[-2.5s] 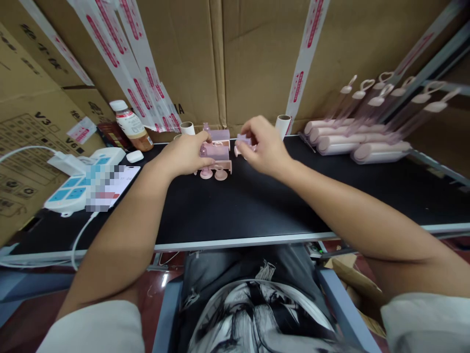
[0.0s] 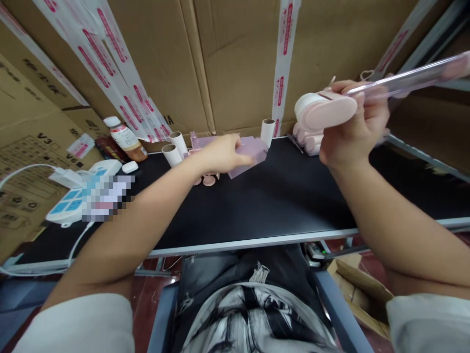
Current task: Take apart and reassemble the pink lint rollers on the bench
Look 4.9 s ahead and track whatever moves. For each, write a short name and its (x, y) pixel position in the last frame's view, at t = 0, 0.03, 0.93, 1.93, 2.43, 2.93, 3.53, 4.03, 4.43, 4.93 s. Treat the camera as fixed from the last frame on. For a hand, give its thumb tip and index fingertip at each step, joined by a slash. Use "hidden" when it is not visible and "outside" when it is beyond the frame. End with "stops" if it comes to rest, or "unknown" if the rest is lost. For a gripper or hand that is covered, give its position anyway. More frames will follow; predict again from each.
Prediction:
translucent purple roller cover: (248, 157) (251, 159) (246, 165) (240, 158) (240, 156) (241, 156) (243, 155) (245, 167) (243, 159) (242, 158)
pink roller frame: (328, 111) (327, 110) (284, 134) (284, 137) (282, 139) (280, 141) (273, 144) (278, 138) (275, 140) (245, 154)
translucent purple handle tube: (402, 81) (403, 82) (329, 103) (328, 104) (324, 107) (322, 108) (312, 111) (320, 107) (317, 108) (279, 140)
pink heart-loop handle cap: (458, 66) (461, 65) (377, 74) (374, 73) (370, 74) (366, 76) (349, 80) (364, 75) (359, 78) (307, 122)
white lint paper roll: (305, 106) (304, 106) hidden hidden hidden hidden hidden hidden hidden (241, 166)
left hand: (254, 161)/(243, 155) (252, 166)/(243, 157) (243, 167)/(240, 156) (274, 183)/(263, 158) (275, 176)/(262, 153) (271, 186)/(264, 162) (251, 168)/(253, 152) (269, 200)/(256, 172) (271, 189)/(253, 165) (258, 170)/(247, 151)
right hand: (350, 100)/(342, 99) (353, 95)/(347, 95) (300, 116)/(295, 118) (298, 119)/(295, 118) (296, 122)/(293, 121) (293, 124)/(291, 124) (286, 128)/(286, 132) (294, 122)/(291, 127) (289, 125)/(288, 129) (260, 152)/(257, 157)

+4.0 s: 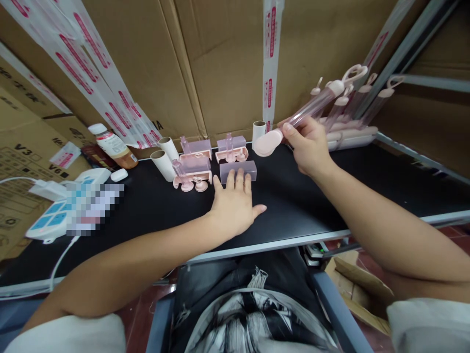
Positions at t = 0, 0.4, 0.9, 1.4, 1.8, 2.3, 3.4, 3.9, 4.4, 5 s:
pink roller frame: (268, 142) (265, 145) (234, 161) (224, 177) (239, 205) (239, 211) (251, 205) (253, 201) stops
translucent purple handle tube: (307, 111) (304, 112) (267, 146) (242, 182) (262, 220) (258, 233) (277, 211) stops
pink heart-loop handle cap: (347, 78) (342, 81) (292, 129) (267, 187) (290, 238) (283, 260) (306, 223) stops
white lint paper roll: hidden hidden (232, 171) (215, 175) (233, 200) (234, 201) (219, 175) (208, 167) (200, 163) (200, 163)
translucent purple handle tube: (230, 144) (230, 144) (230, 144) (230, 144) (230, 144) (230, 144) (230, 144) (257, 157) (243, 149) (230, 145)
left hand: (264, 204)/(249, 176) (265, 193)/(246, 169) (249, 175)/(239, 156) (229, 170)/(219, 158) (254, 189)/(247, 188) (255, 201)/(251, 194) (229, 163)/(215, 156) (217, 153)/(201, 145) (207, 148)/(191, 141) (207, 148)/(190, 141)
right hand: (283, 126)/(281, 130) (278, 128)/(279, 133) (250, 157)/(249, 162) (254, 172)/(252, 167) (245, 188)/(243, 179) (254, 194)/(247, 186) (249, 179)/(248, 182) (259, 163)/(258, 158) (251, 145)/(251, 145) (229, 141)/(230, 140)

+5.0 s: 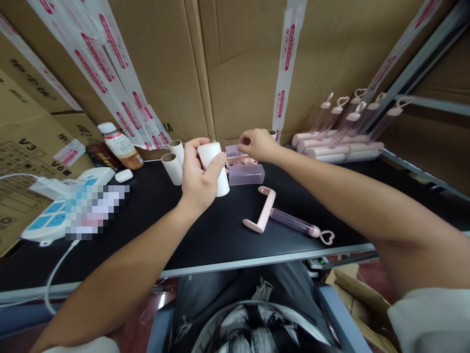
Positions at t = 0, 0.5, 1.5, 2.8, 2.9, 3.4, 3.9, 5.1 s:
pink roller frame: (266, 210) (266, 210) (282, 206) (294, 203) stops
translucent purple handle tube: (291, 222) (291, 222) (307, 207) (315, 199) stops
pink heart-loop handle cap: (322, 234) (322, 234) (335, 215) hidden hidden hidden hidden (335, 194)
white lint paper roll: (215, 169) (216, 169) (232, 189) (263, 159) (268, 151) (260, 163) (255, 169) (231, 158)
round pink roller end plug: hidden hidden hidden hidden (235, 185) (240, 194) (244, 202) (244, 202)
left hand: (225, 154)/(207, 146) (226, 156)/(209, 146) (239, 165)/(225, 166) (242, 166)/(226, 172) (251, 186)/(238, 186) (248, 182)/(252, 182) (252, 170)/(240, 165) (217, 144)/(213, 139)
right hand: (239, 147)/(240, 146) (236, 152)/(238, 144) (272, 189)/(267, 186) (265, 171)/(257, 161) (269, 162)/(263, 153) (262, 172)/(256, 163) (261, 175)/(252, 171) (255, 206)/(257, 205)

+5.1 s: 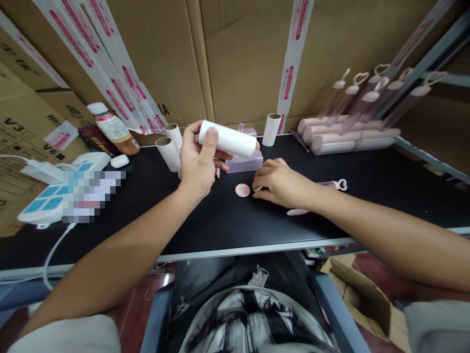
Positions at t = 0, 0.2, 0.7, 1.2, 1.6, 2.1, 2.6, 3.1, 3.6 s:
pink roller frame: (297, 210) (297, 210) (297, 210) (297, 210) (297, 210) (297, 210) (295, 190) (284, 178) (257, 171)
translucent purple handle tube: (323, 186) (323, 186) (323, 186) (323, 186) (323, 186) (323, 186) (312, 183) (300, 172) (282, 172)
white lint paper roll: (228, 140) (235, 146) (284, 135) (278, 146) (277, 144) stops
round pink roller end plug: (257, 187) (256, 185) (256, 185) (255, 178) stops
left hand: (213, 124)/(209, 121) (228, 136)/(216, 126) (272, 183)/(264, 166) (274, 206)/(261, 183) (271, 209)/(261, 185) (264, 206)/(256, 184) (261, 203)/(252, 183) (258, 190)/(256, 180) (263, 168)/(259, 164)
right hand: (254, 194)/(256, 194) (258, 178)/(255, 184) (269, 154)/(272, 131) (268, 161)/(272, 144) (269, 156)/(273, 140) (281, 165)/(289, 160) (304, 195)/(296, 190) (290, 190)/(288, 184) (263, 191)/(272, 174)

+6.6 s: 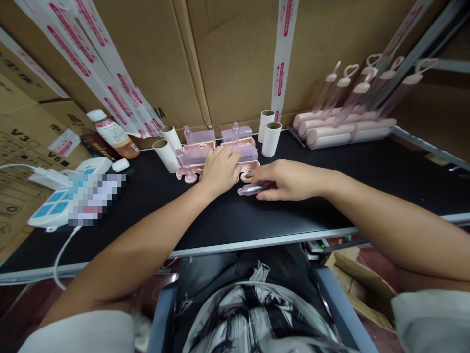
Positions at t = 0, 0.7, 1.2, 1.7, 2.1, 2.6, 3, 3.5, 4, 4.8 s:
translucent purple handle tube: (255, 189) (252, 162) (246, 170) (226, 156) (215, 157) (217, 156) (226, 155) (233, 153) stops
pink heart-loop handle cap: hidden hidden (261, 165) (275, 144) (274, 144) (249, 173) stops
left hand: (238, 164)/(239, 161) (246, 167)/(246, 159) (258, 174)/(247, 170) (223, 170)/(231, 146) (224, 167)/(220, 159) (227, 167)/(224, 142) (234, 168)/(232, 142) (239, 164)/(238, 141) (241, 165)/(233, 137) (135, 135)/(128, 129)
right hand: (259, 198)/(258, 194) (258, 164)/(252, 161) (252, 170)/(261, 175) (261, 149)/(271, 149) (264, 146)/(274, 150) (247, 172)/(247, 174) (248, 171)/(253, 174) (251, 168)/(250, 165) (250, 165)/(246, 146) (308, 126)/(308, 139)

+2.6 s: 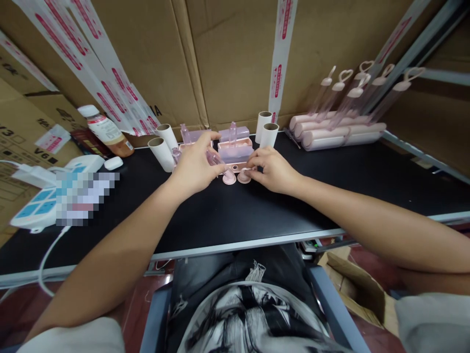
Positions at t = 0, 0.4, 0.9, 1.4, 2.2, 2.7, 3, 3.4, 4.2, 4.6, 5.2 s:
translucent purple handle tube: (214, 156) (223, 154) (230, 153) (230, 150) (229, 153) (229, 153) (229, 153) (229, 153) (212, 142) (209, 139) (216, 142)
pink heart-loop handle cap: (246, 173) (246, 172) (248, 169) (244, 171) (244, 171) (244, 171) (244, 171) (244, 171) (246, 163) (246, 148) (246, 150)
left hand: (224, 166)/(221, 141) (231, 167)/(229, 141) (235, 163)/(235, 140) (238, 165)/(231, 137) (129, 132)/(122, 126) (123, 128)/(131, 127) (125, 130)/(138, 128) (132, 131)/(131, 126) (222, 141)/(212, 146) (194, 120)/(197, 138) (220, 134)/(212, 141)
right hand: (244, 172)/(244, 173) (245, 171)/(250, 174) (248, 168)/(246, 165) (247, 165)/(243, 145) (304, 127)/(304, 140) (283, 148)/(282, 155) (282, 150)/(281, 155) (285, 149)/(283, 154) (242, 166)/(252, 165) (239, 158)/(253, 156) (240, 157)/(237, 156)

